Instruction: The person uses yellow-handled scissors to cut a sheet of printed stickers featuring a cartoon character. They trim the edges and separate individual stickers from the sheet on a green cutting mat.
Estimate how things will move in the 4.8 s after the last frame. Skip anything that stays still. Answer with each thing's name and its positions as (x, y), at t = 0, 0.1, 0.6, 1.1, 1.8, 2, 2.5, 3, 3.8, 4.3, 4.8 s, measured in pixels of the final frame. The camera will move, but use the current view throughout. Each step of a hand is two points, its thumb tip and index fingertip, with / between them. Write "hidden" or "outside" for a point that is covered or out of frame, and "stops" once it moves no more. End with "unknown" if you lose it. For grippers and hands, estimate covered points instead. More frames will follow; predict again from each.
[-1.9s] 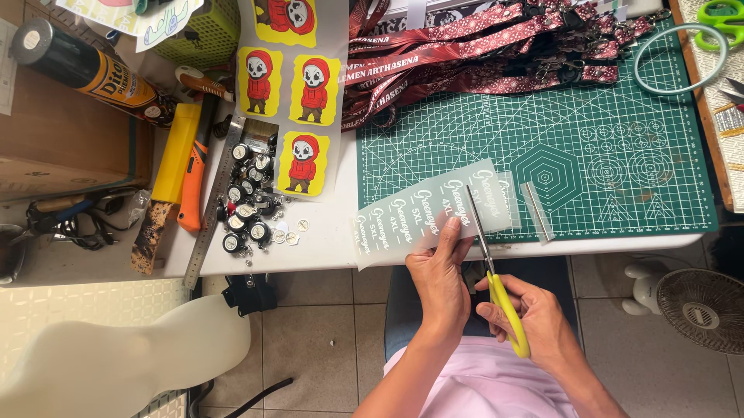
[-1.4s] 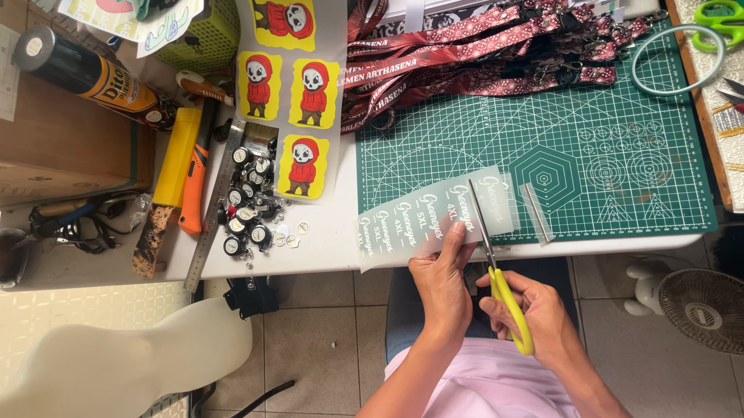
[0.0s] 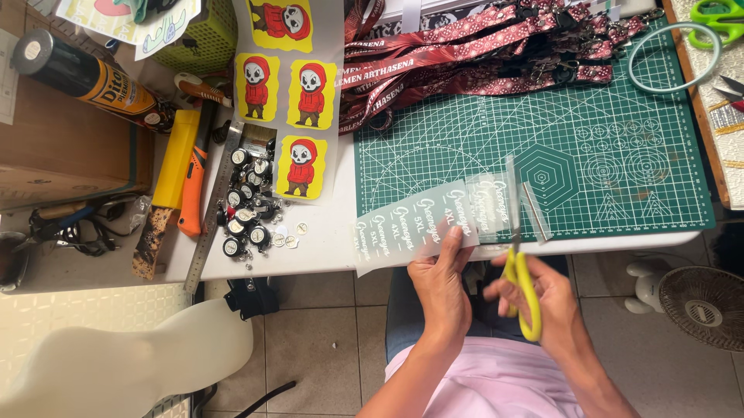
yellow-handled scissors: (516, 255) (529, 242) (556, 213) (494, 289) (491, 280) (491, 280) (491, 279) (491, 278) (496, 272) (497, 269) (500, 267)
translucent sheet with white lettering: (418, 225) (420, 229) (447, 230) (413, 201) (435, 213) (434, 213) (433, 212) (432, 212) (440, 219) (440, 221) (436, 228)
left hand: (453, 231)/(450, 217) (457, 237)/(453, 223) (451, 238)/(453, 226) (421, 212)/(427, 200) (441, 224)/(448, 212) (441, 224)/(450, 211) (440, 223)/(449, 211) (439, 223)/(448, 211) (447, 227)/(457, 218) (449, 231)/(458, 219) (455, 234)/(461, 223)
right hand: (500, 283)/(495, 263) (501, 276)/(505, 250) (522, 250)/(532, 223) (487, 322)/(475, 296) (488, 307)/(473, 286) (485, 312)/(473, 286) (476, 310)/(473, 291) (477, 310)/(473, 292) (482, 301)/(479, 287) (485, 300)/(481, 286) (487, 298)/(483, 285)

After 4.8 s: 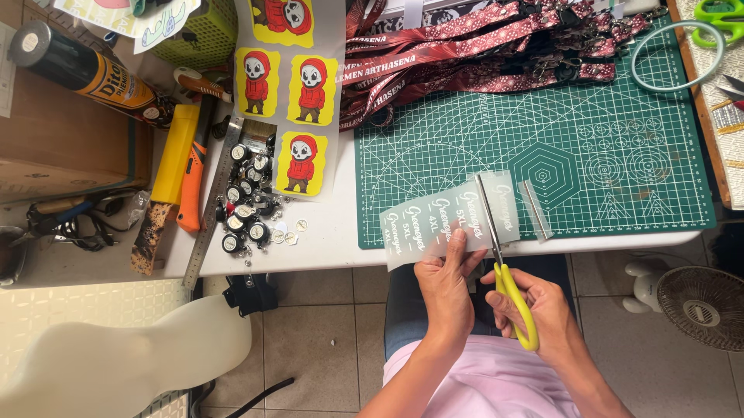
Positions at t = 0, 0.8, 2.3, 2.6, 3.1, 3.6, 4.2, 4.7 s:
yellow-handled scissors: (501, 266) (540, 239) (488, 279) (488, 276) (488, 275) (488, 276) (494, 269) (495, 269)
translucent sheet with white lettering: (437, 226) (441, 230) (436, 211) (440, 212) (439, 213) (438, 213) (446, 219) (447, 219)
left hand: (456, 232)/(463, 221) (464, 237)/(471, 226) (446, 221)/(441, 207) (451, 222)/(444, 210) (449, 220)/(444, 208) (448, 221)/(442, 207) (459, 228)/(458, 216) (460, 227)/(459, 215)
right hand: (488, 297)/(484, 283) (505, 274)/(515, 243) (469, 318)/(471, 280) (468, 316)/(473, 277) (471, 310)/(474, 285) (473, 310)/(473, 291) (478, 302)/(478, 283) (479, 302)/(477, 284)

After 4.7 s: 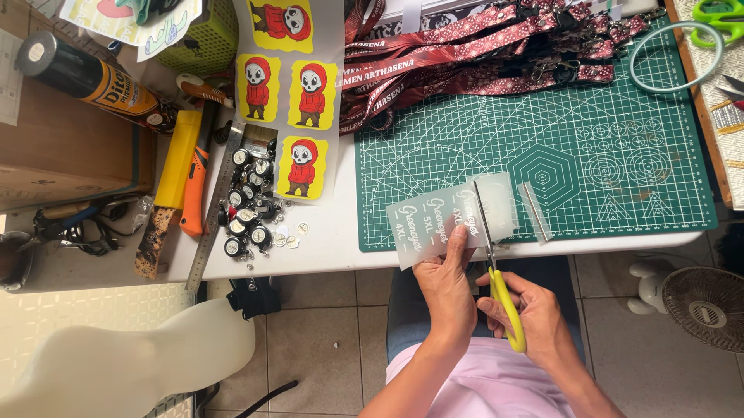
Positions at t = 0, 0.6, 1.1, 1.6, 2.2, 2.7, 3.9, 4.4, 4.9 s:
yellow-handled scissors: (494, 271) (495, 265) (527, 244) (562, 227) (488, 288) (491, 280) (493, 273) (497, 268) (499, 265)
translucent sheet with white lettering: (445, 222) (444, 222) (442, 230) (470, 227) (435, 202) (453, 209) (452, 208) (457, 211) (459, 217)
left hand: (459, 229)/(457, 218) (459, 231)/(458, 219) (462, 237)/(460, 224) (469, 236)/(472, 226) (442, 220)/(439, 206) (460, 225)/(459, 215) (458, 222)/(461, 215) (465, 227)/(468, 221) (470, 233)/(473, 225)
right hand: (478, 304)/(477, 285) (478, 299)/(478, 283) (501, 280)/(506, 249) (526, 264)/(538, 235) (473, 323)/(470, 292) (473, 319)/(476, 283) (478, 307)/(478, 286) (480, 302)/(481, 283) (485, 298)/(484, 281)

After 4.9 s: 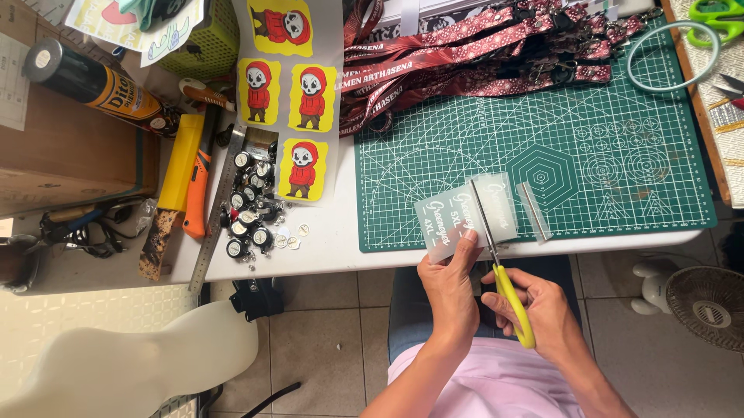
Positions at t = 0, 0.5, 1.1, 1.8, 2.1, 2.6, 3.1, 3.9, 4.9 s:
yellow-handled scissors: (498, 267) (497, 267) (548, 227) (498, 283) (489, 284) (490, 278) (490, 277) (492, 274) (496, 268)
translucent sheet with white lettering: (457, 219) (453, 221) (478, 235) (435, 191) (455, 199) (463, 206) (462, 206) (462, 207) (466, 217)
left hand: (468, 235)/(471, 227) (465, 234)/(468, 228) (497, 254)/(496, 241) (428, 212)/(431, 204) (448, 219)/(449, 209) (457, 226)/(456, 213) (456, 225)/(455, 213) (457, 225)/(456, 213) (469, 235)/(469, 224)
right hand: (484, 300)/(483, 283) (484, 301)/(483, 285) (512, 261)/(522, 229) (497, 305)/(481, 286) (476, 322)/(473, 288) (473, 317)/(476, 284) (483, 304)/(477, 282) (478, 311)/(478, 289) (483, 301)/(482, 284)

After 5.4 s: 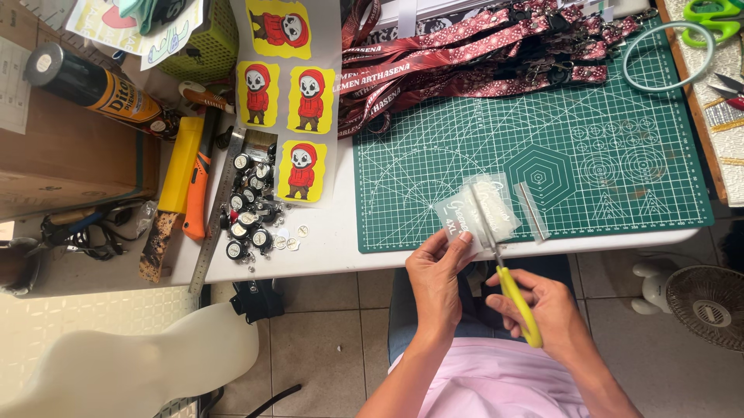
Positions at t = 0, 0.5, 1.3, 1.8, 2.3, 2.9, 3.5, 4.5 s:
yellow-handled scissors: (502, 268) (577, 208) (573, 180) stops
stack of cut translucent labels: (494, 207) (494, 207) (494, 207) (494, 207) (494, 207) (494, 207) (494, 207) (517, 213)
narrow translucent offcut strips: (531, 211) (531, 211) (531, 211) (531, 211) (519, 228) (523, 249) hidden hidden
left hand: (465, 234)/(465, 222) (459, 236)/(445, 218) (429, 307)/(463, 265) (417, 344)/(506, 319) (492, 234)/(486, 207) (500, 263)/(502, 246) (345, 229)/(329, 213) (459, 251)/(473, 238)
right hand: (489, 301)/(488, 285) (578, 240)/(606, 209) (459, 355)/(423, 294) (508, 324)/(506, 283) (541, 280)/(528, 251) (534, 254)/(531, 243) (486, 262)/(502, 195) (527, 224)/(510, 216)

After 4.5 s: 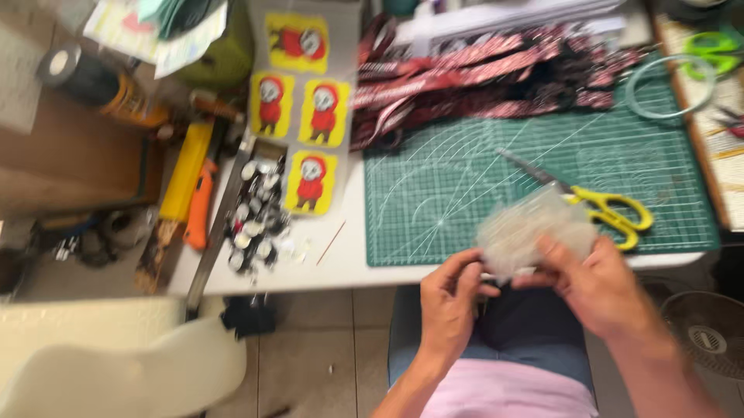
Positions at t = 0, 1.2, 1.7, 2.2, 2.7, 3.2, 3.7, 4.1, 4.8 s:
stack of cut translucent labels: (534, 233) (512, 220) (519, 237) (505, 237) (501, 239) (502, 227) (500, 199) (489, 207) (484, 205)
left hand: (478, 267)/(490, 255) (493, 228)/(498, 223) (499, 235)/(506, 235) (489, 234)/(491, 220) (496, 235)/(493, 221) (496, 227)/(504, 228) (489, 216)/(477, 184) (483, 215)/(480, 202) (470, 224)/(480, 193)
right hand: (544, 245)/(527, 236) (557, 235)/(566, 197) (548, 235)/(540, 224) (553, 234)/(550, 221) (527, 246)/(522, 235) (518, 229)/(509, 220) (520, 210)/(529, 197) (512, 220)/(514, 207) (505, 217)/(509, 201)

